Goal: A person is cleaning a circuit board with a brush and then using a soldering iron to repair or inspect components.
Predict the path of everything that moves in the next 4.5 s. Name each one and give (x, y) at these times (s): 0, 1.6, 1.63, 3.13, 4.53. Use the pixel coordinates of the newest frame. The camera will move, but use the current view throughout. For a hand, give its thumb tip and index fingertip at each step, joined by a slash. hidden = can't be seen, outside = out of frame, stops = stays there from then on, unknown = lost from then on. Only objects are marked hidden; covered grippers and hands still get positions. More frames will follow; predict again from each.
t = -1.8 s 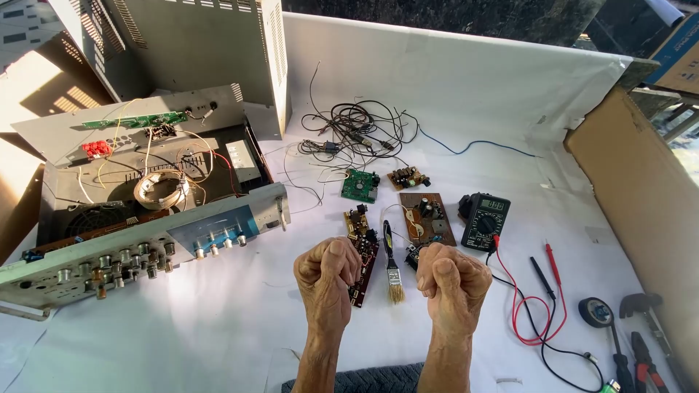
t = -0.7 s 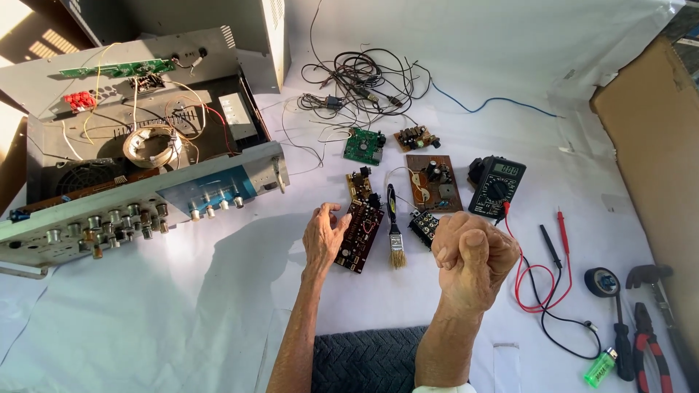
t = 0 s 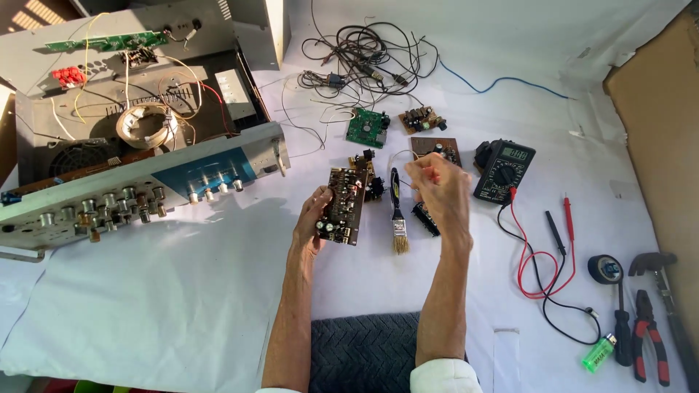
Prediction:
dark red circuit board: (342, 205) (336, 185) (337, 184) (338, 187) (341, 190)
small black-handled paintbrush: (398, 212) (363, 179) (364, 178) (364, 176) (397, 168)
left hand: (333, 189)/(334, 195) (324, 180)/(346, 172) (324, 180)/(346, 172) (323, 177)/(343, 168) (324, 176)/(350, 166)
right hand: (411, 166)/(410, 174) (359, 167)/(364, 180) (360, 167)/(365, 180) (353, 173)/(353, 173) (394, 158)/(393, 160)

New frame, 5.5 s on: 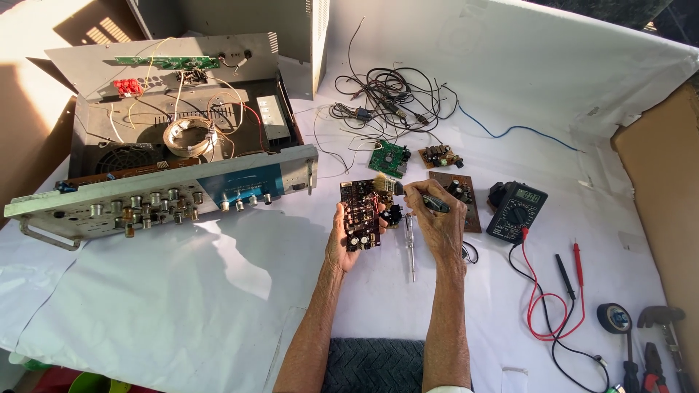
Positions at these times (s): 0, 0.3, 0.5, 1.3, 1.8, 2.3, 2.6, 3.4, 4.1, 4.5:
small black-handled paintbrush: (410, 193) (418, 192) (409, 193) (396, 197) (400, 204) (392, 212) (400, 208) (386, 214) (418, 195) (408, 197)
right hand: (410, 183)/(408, 187) (416, 184)/(413, 187) (407, 185)/(405, 188) (393, 191)/(389, 195) (393, 201)/(392, 202) (386, 216)/(382, 214) (393, 207)/(395, 204) (377, 210)/(380, 212) (412, 188)/(413, 193) (399, 191)/(397, 192)

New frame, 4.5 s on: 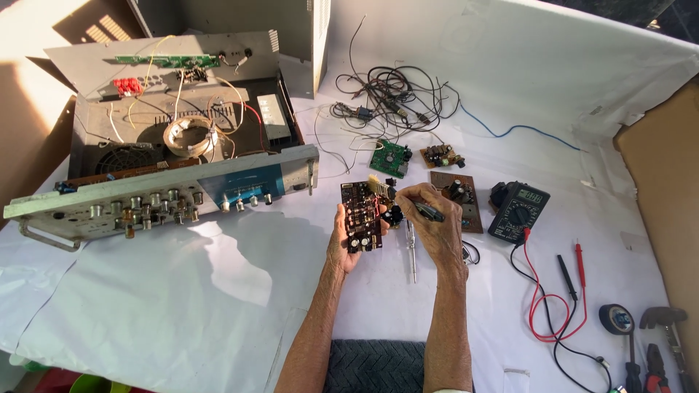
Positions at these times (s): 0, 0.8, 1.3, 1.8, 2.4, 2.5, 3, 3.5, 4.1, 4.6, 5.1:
small black-handled paintbrush: (405, 202) (410, 212) (396, 217) (393, 223) (398, 205) (397, 207) (379, 225) (377, 252) stops
left hand: (338, 206)/(372, 201) (328, 210)/(361, 200) (325, 211)/(358, 202) (325, 210)/(359, 205) (326, 207)/(357, 199) (328, 207)/(359, 199) (332, 206)/(352, 201) stops
right hand: (396, 196)/(394, 197) (404, 198)/(404, 208) (384, 215)/(387, 217) (382, 229)/(379, 225) (388, 209)/(386, 206) (384, 214)/(380, 207) (375, 251)/(368, 224) (386, 216)/(385, 205) (520, 207)/(492, 216) (554, 225)/(496, 244) (548, 227)/(490, 249)

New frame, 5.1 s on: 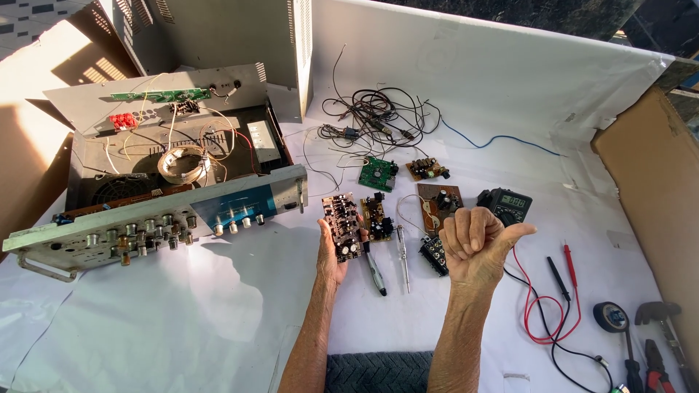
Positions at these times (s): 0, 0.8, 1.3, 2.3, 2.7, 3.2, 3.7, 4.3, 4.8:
small black-handled paintbrush: (370, 262) (370, 256) (392, 210) (360, 235) (358, 234) (360, 225) (356, 223) (359, 211) (371, 234)
right hand: (526, 225)/(475, 250) (367, 257)/(377, 257) (388, 220)/(395, 218) (363, 239)/(364, 241) (363, 238)/(368, 244) (364, 229)/(367, 215) (353, 218)/(352, 219) (362, 207)/(358, 212) (363, 235)/(367, 236)

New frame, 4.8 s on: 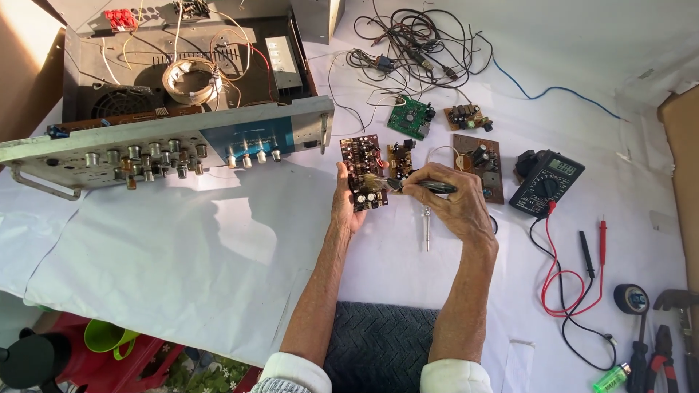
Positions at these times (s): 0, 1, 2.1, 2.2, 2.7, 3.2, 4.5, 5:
dark red circuit board: (364, 172) (378, 180) (382, 181) (382, 181) (386, 184) (381, 181) (371, 175) (371, 176)
small black-handled paintbrush: (406, 186) (456, 157) (435, 158) (427, 163) (452, 159) (466, 158) (403, 184) (403, 194)
left hand: (340, 159)/(368, 152) (356, 163)/(394, 163) (365, 165)/(384, 162) (366, 165)/(384, 163) (369, 170)/(384, 168) (363, 166)/(384, 160) (349, 160)/(377, 157) (348, 162)/(380, 157)
right hand: (398, 186)/(401, 188) (462, 147)/(458, 155) (433, 151)/(434, 159) (426, 155)/(429, 161) (463, 148)/(455, 159) (479, 145)/(466, 158) (399, 176)/(403, 188) (393, 197)/(393, 197)

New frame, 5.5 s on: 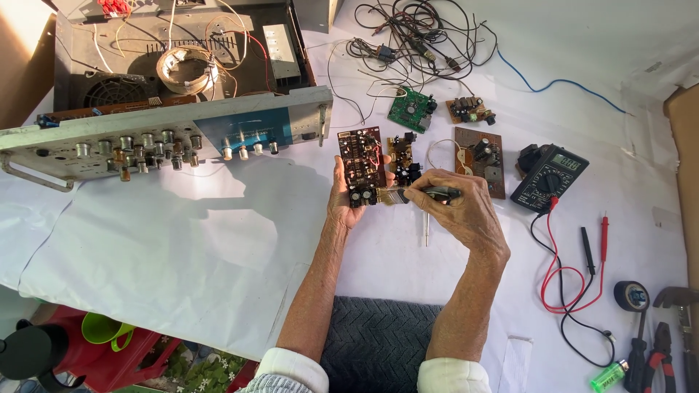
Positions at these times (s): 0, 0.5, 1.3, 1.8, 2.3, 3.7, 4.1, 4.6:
dark red circuit board: (363, 167) (362, 167) (378, 173) (379, 175) (371, 170) stops
small black-handled paintbrush: (416, 194) (414, 184) (460, 153) (459, 151) (437, 174) (395, 181) stops
left hand: (337, 156)/(374, 146) (336, 157)/(373, 145) (353, 154)/(397, 158) (355, 155)/(397, 159) (345, 155)/(379, 153) (347, 157)/(368, 153) (349, 150)/(373, 148) (350, 150)/(372, 148)
right hand: (405, 190)/(408, 195) (410, 174)/(413, 182) (458, 141)/(457, 149) (455, 141)/(456, 144) (427, 164)/(429, 173) (382, 181)/(384, 185) (384, 183)/(384, 184) (390, 181)/(390, 182)

